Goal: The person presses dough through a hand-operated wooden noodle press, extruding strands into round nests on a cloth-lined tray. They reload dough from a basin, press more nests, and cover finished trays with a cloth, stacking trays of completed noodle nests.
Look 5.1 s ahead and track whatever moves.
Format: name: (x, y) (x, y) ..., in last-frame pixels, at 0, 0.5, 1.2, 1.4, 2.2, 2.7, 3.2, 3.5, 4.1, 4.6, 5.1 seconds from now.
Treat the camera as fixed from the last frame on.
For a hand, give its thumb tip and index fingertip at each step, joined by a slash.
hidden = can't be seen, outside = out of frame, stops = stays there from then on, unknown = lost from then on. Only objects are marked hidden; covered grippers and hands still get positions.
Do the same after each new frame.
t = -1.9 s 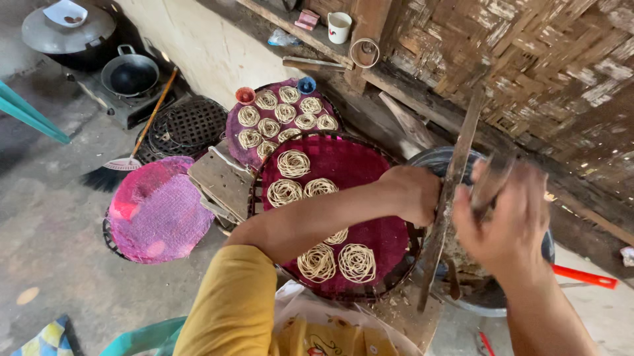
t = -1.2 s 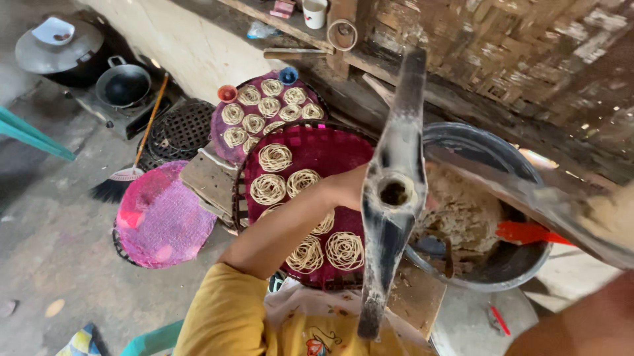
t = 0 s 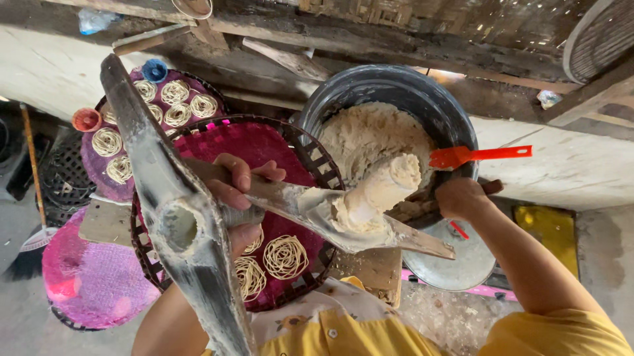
wooden press handle with metal barrel: (180, 227) (187, 233) (349, 179) (367, 183) (356, 153) (363, 162) (351, 151) (372, 164) (348, 147) (340, 145) (337, 146)
wooden press handle with plunger: (352, 218) (351, 221) (379, 224) (395, 226) (361, 210) (362, 216) (383, 209) (367, 220) (358, 210) (383, 200) (365, 211)
wooden-handled dough knife: (446, 200) (431, 216) (490, 158) (471, 174) (496, 165) (477, 190) (492, 170) (481, 172) (489, 174) (427, 177) (424, 196)
left hand: (268, 234)/(243, 211) (270, 238)/(250, 214) (355, 198)/(350, 171) (375, 201)/(375, 166) (366, 172)/(360, 146) (364, 183)/(360, 159) (361, 164)/(362, 146) (372, 184)/(369, 163) (355, 169)/(354, 147) (356, 150)/(351, 124) (354, 145)/(353, 120)
right hand: (446, 204)/(448, 205) (435, 215)/(433, 218) (509, 188)/(500, 165) (486, 194)/(473, 170) (522, 182)/(536, 157) (444, 205)/(445, 189) (497, 184)/(506, 161) (497, 186)/(506, 169) (494, 184)/(491, 164) (440, 189)/(439, 178) (421, 195)/(429, 179)

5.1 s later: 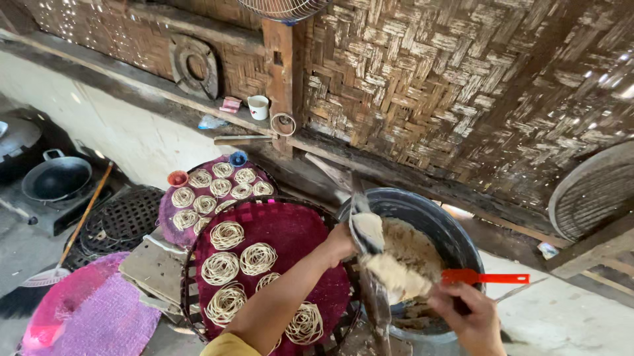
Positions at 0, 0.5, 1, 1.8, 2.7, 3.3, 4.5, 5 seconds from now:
wooden press handle with metal barrel: (365, 237) (365, 239) (367, 237) (323, 202) (349, 274) (356, 288) (350, 278) (351, 285)
wooden press handle with plunger: (379, 302) (382, 300) (376, 305) (384, 292) (389, 269) (441, 272) (383, 267) (385, 278)
wooden-handled dough knife: (434, 293) (446, 278) (455, 277) (437, 325) stops
left hand: (379, 239)/(380, 222) (379, 244)/(383, 230) (382, 246)/(387, 236) (352, 229)/(358, 217) (345, 282)/(347, 268) (313, 255)/(354, 188) (287, 182)/(309, 189) (283, 189)/(302, 197)
right hand: (431, 290)/(439, 278) (445, 283)/(450, 272) (451, 286)/(455, 276) (438, 305)/(391, 287) (382, 324)/(412, 272) (418, 328)/(385, 320) (446, 353)/(425, 309) (444, 351)/(420, 329)

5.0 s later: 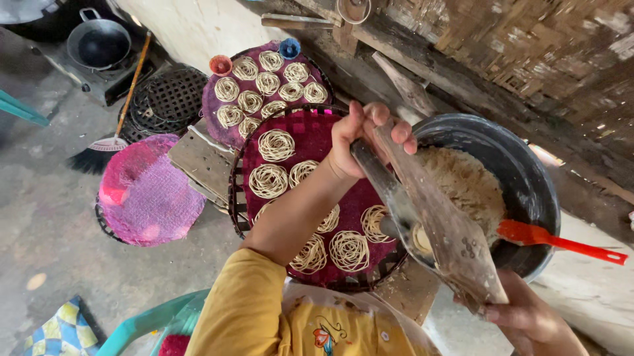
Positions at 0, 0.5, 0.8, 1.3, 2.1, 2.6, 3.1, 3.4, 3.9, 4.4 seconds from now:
wooden press handle with metal barrel: (411, 229) (422, 223) (427, 212) (377, 184) (369, 170) (379, 193) (391, 173) (337, 229) (231, 215) (238, 211)
wooden press handle with plunger: (454, 232) (460, 229) (467, 218) (409, 181) (407, 176) (408, 197) (424, 181) (308, 202) (190, 222) (197, 215)
left hand: (353, 105)/(379, 121) (391, 100)/(406, 124) (389, 73)/(411, 105) (318, 46)/(368, 38) (287, 39)/(337, 26) (318, 72)/(367, 69) (394, 185)/(403, 137) (330, 201)/(335, 182) (253, 203)/(253, 214) (261, 208)/(258, 212)
right hand: (494, 311)/(467, 278) (488, 297)/(463, 270) (501, 290)/(465, 256) (442, 228)/(417, 213) (444, 233)/(432, 218) (437, 249)/(425, 235) (451, 252)/(425, 229) (411, 229)/(404, 215) (410, 233)/(397, 227) (402, 222)/(391, 210)

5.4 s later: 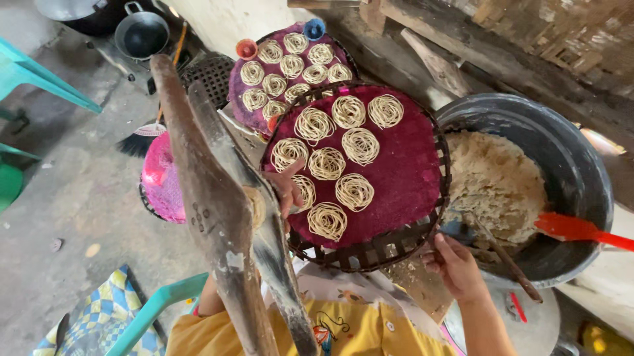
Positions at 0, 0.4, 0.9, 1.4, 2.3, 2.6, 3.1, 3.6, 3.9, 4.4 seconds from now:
wooden press handle with metal barrel: (260, 208) (279, 213) (403, 196) (391, 209) (376, 206) (389, 222) (401, 178) (397, 172) (392, 184) (373, 187)
wooden press handle with plunger: (218, 213) (238, 215) (454, 200) (421, 206) (413, 215) (424, 233) (432, 179) (429, 171) (426, 188) (404, 191)
woven tray with maroon cloth: (357, 176) (348, 180) (331, 184) stops
left hand: (269, 194)/(287, 196) (282, 200)/(293, 204) (383, 209)/(406, 135) (320, 79)/(366, 63) (287, 78)/(336, 58) (320, 108)/(360, 96) (334, 47)/(381, 32) (316, 46)/(357, 31) (313, 60)/(354, 49) (305, 75)/(341, 64)
right hand: (433, 232)/(423, 236) (390, 265)/(387, 271) (477, 267)/(443, 239) (466, 240)/(433, 247) (471, 267)/(464, 275) (474, 274)/(468, 286) (481, 215)/(458, 231) (476, 206)/(472, 232) (479, 222)/(476, 242) (454, 230)/(449, 236)

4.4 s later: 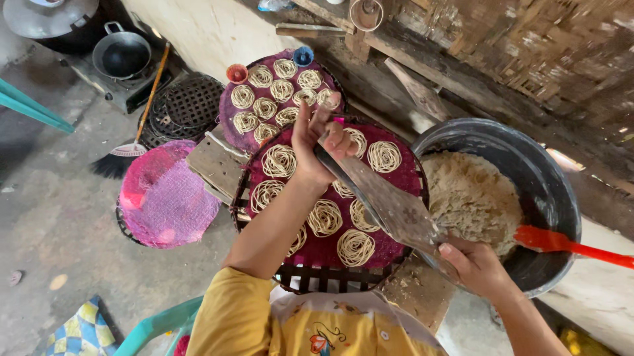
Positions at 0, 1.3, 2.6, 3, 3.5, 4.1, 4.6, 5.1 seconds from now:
wooden press handle with metal barrel: (369, 208) (464, 247) (351, 235) (351, 244) (366, 248) (440, 215) (448, 224) (445, 211)
wooden press handle with plunger: (398, 211) (529, 271) (424, 254) (423, 263) (426, 270) (449, 258) (419, 250) (457, 242)
wooden-handled dough knife: hidden hidden (561, 258) (529, 260) (521, 263) (514, 254) (579, 275) (579, 262)
left hand: (302, 103)/(338, 93) (416, 249)/(420, 241) (388, 260)/(392, 242) (385, 267)/(392, 246) (389, 274)/(403, 238) (441, 230)/(446, 197) (445, 236)/(442, 211) (441, 221)/(441, 202)
right hand: (444, 246)/(439, 252) (516, 258)/(555, 234) (554, 253)/(557, 255) (522, 254)/(521, 252) (514, 262)/(503, 258) (522, 266)/(511, 247) (532, 265)/(523, 236) (612, 292)/(620, 264)

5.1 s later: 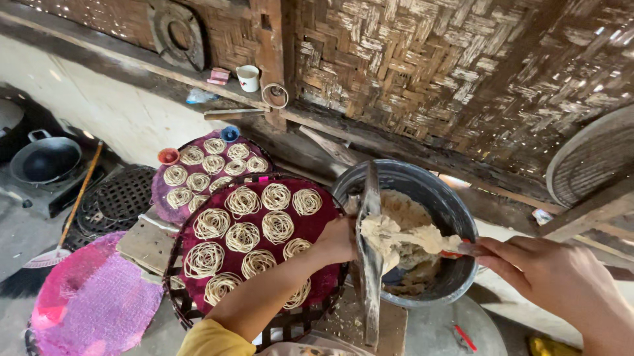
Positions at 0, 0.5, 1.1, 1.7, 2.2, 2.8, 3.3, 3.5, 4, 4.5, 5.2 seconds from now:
wooden press handle with metal barrel: (369, 237) (367, 243) (351, 220) (372, 237) (358, 206) (381, 226) (383, 229) (361, 210) (361, 209) (333, 194) (287, 184)
wooden press handle with plunger: (385, 262) (380, 275) (368, 270) (358, 271) (384, 251) (398, 262) (401, 260) (373, 277) (371, 269) (364, 254) (429, 230)
wooden-handled dough knife: (464, 247) (456, 262) (451, 249) (460, 241) (458, 236) (448, 248) (434, 246) (418, 277) (427, 282) (462, 241) (402, 293)
left hand: (367, 246)/(365, 230) (366, 252)/(362, 235) (362, 230)/(361, 210) (369, 250)/(365, 237) (369, 213)/(368, 201) (380, 227)/(373, 210) (383, 232)/(380, 217) (370, 220)/(365, 208) (372, 215)/(372, 200) (350, 204)/(356, 186) (297, 180)/(311, 176)
right hand: (489, 263)/(488, 240) (429, 264)/(410, 244) (455, 258)/(460, 239) (416, 252)/(416, 238) (458, 255)/(460, 242) (446, 261)/(456, 253) (428, 248)/(440, 243) (420, 275)/(427, 267) (431, 280)/(435, 269) (466, 258)/(467, 247) (456, 252)/(414, 231)

